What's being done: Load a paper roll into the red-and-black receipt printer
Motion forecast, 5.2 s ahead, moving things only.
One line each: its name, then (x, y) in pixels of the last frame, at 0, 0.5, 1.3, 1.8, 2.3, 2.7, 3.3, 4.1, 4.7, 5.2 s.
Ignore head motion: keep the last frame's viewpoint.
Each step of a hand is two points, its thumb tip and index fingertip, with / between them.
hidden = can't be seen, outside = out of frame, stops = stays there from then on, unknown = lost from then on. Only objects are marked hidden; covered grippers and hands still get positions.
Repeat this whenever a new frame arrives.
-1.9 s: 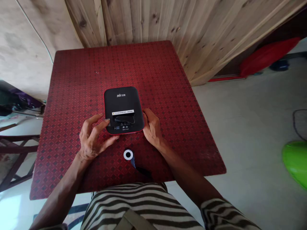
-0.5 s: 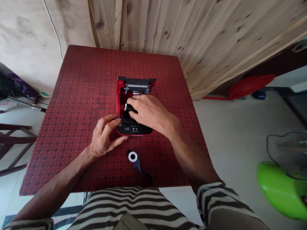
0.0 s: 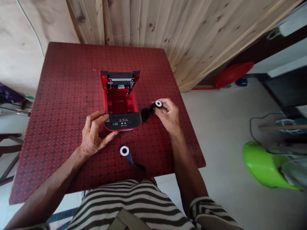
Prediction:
black paper roll with white end: (125, 151) (125, 151) (131, 110) (123, 107) (123, 112) (119, 108) stops
left hand: (117, 131)/(108, 117) (117, 132)/(108, 117) (116, 133)/(109, 117) (118, 133)/(109, 117) (116, 134)/(109, 117) (112, 104)/(104, 79) (118, 125)/(121, 106) (122, 135)/(119, 107) (114, 131)/(109, 117) (114, 131)/(109, 117)
right hand: (153, 108)/(156, 103) (156, 129)/(156, 128) (135, 119)/(126, 110) (126, 106)/(120, 108) (129, 113)/(112, 109) (126, 115)/(122, 118) (129, 122)/(124, 121) (137, 123)/(138, 113) (143, 120)/(135, 116) (142, 121)/(135, 117)

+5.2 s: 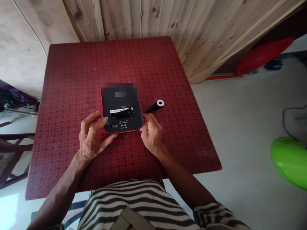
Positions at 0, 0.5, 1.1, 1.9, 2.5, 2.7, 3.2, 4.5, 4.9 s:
black paper roll with white end: (158, 105) (158, 105) (158, 105) (158, 105) (158, 105) (158, 105) (157, 106) (116, 107) (114, 114)
black paper roll with white end: (120, 109) (120, 109) (120, 109) (118, 104) (132, 151) stops
right hand: (145, 121)/(137, 117) (145, 121)/(137, 117) (124, 107)/(121, 109) (121, 107)/(118, 104) (136, 156)/(130, 149) (134, 154)/(127, 146) (156, 113)/(161, 99) (123, 106)/(120, 108) (124, 108)/(111, 109)

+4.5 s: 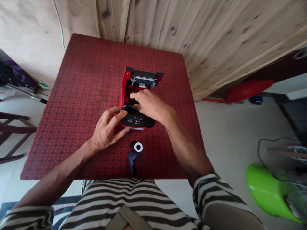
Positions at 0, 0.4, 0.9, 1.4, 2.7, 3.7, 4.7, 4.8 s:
black paper roll with white end: (132, 102) (138, 106) (145, 103) (145, 103) (145, 103) (145, 103) (134, 101) (138, 100)
left hand: (128, 128)/(126, 112) (128, 130)/(126, 113) (143, 77)/(140, 53) (132, 117)/(138, 106) (124, 127)/(125, 112) stops
right hand: (136, 104)/(131, 105) (142, 104)/(128, 103) (145, 111)/(137, 114) (145, 118)/(137, 117) (151, 116)/(146, 119) (156, 114)/(152, 113) (136, 102)/(133, 101) (140, 103)/(136, 101)

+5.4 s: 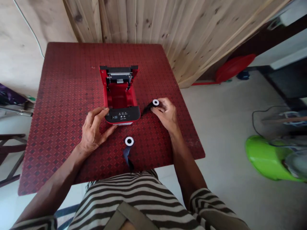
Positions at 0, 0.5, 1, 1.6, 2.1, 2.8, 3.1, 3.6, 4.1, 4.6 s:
black paper roll with white end: (129, 141) (129, 141) (137, 112) (119, 102) (119, 107) (121, 104) stops
left hand: (115, 125)/(109, 109) (116, 126)/(110, 109) (116, 126)/(110, 110) (115, 126)/(110, 110) (114, 127)/(107, 108) (113, 92)/(117, 82) (114, 114)/(118, 101) (121, 132)/(120, 101) (115, 126)/(110, 112) (114, 125)/(109, 111)
right hand: (150, 108)/(154, 102) (135, 145)/(129, 135) (140, 117)/(129, 107) (124, 101)/(118, 104) (125, 112)/(113, 108) (129, 114)/(121, 116) (128, 115)/(121, 115) (129, 117)/(124, 113) (142, 115)/(139, 113) (140, 117)/(134, 114)

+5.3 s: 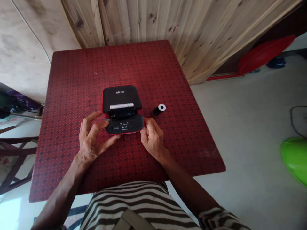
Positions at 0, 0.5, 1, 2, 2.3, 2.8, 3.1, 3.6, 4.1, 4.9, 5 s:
black paper roll with white end: (160, 109) (160, 109) (160, 109) (160, 109) (160, 109) (171, 111) (122, 107) stops
black paper roll with white end: (121, 114) (121, 114) (119, 108) (130, 154) stops
left hand: (116, 135)/(108, 123) (117, 134)/(109, 121) (117, 134)/(111, 121) (118, 134)/(110, 120) (117, 133)/(110, 120) (118, 135)/(111, 121) (118, 135)/(111, 120) (118, 135)/(111, 121) (111, 133)/(103, 115) (107, 110)/(116, 99) (110, 119)/(117, 107)
right hand: (144, 124)/(138, 122) (138, 108)/(132, 108) (122, 108)/(119, 108) (135, 160)/(132, 146) (161, 117)/(169, 103) (163, 120)/(160, 104) (125, 110)/(119, 108) (122, 108)/(120, 110) (124, 119)/(121, 121) (128, 127)/(123, 130) (128, 126)/(123, 130)

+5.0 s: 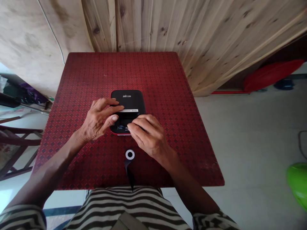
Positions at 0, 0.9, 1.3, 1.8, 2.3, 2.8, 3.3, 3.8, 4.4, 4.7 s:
red-and-black receipt printer: (128, 112) (127, 113) (128, 113) (128, 113) (128, 112) (127, 106) stops
black paper roll with white end: (126, 110) (126, 110) (126, 110) (126, 110) (126, 110) (126, 110) (122, 107) (132, 108) (157, 113) (156, 114)
left hand: (116, 117)/(124, 108) (118, 135)/(114, 115) (118, 134)/(113, 120) (119, 135)/(113, 120) (123, 136)/(114, 121) (121, 134)/(113, 120) (121, 133)/(114, 117) (121, 134)/(115, 118) stops
right hand: (131, 127)/(127, 130) (152, 120)/(148, 117) (145, 119)/(139, 120) (145, 119)/(140, 120) (145, 118)/(139, 119) (149, 114)/(145, 113) (122, 106)/(121, 110) (133, 112)/(128, 108) (154, 118)/(157, 109) (155, 144)/(155, 142)

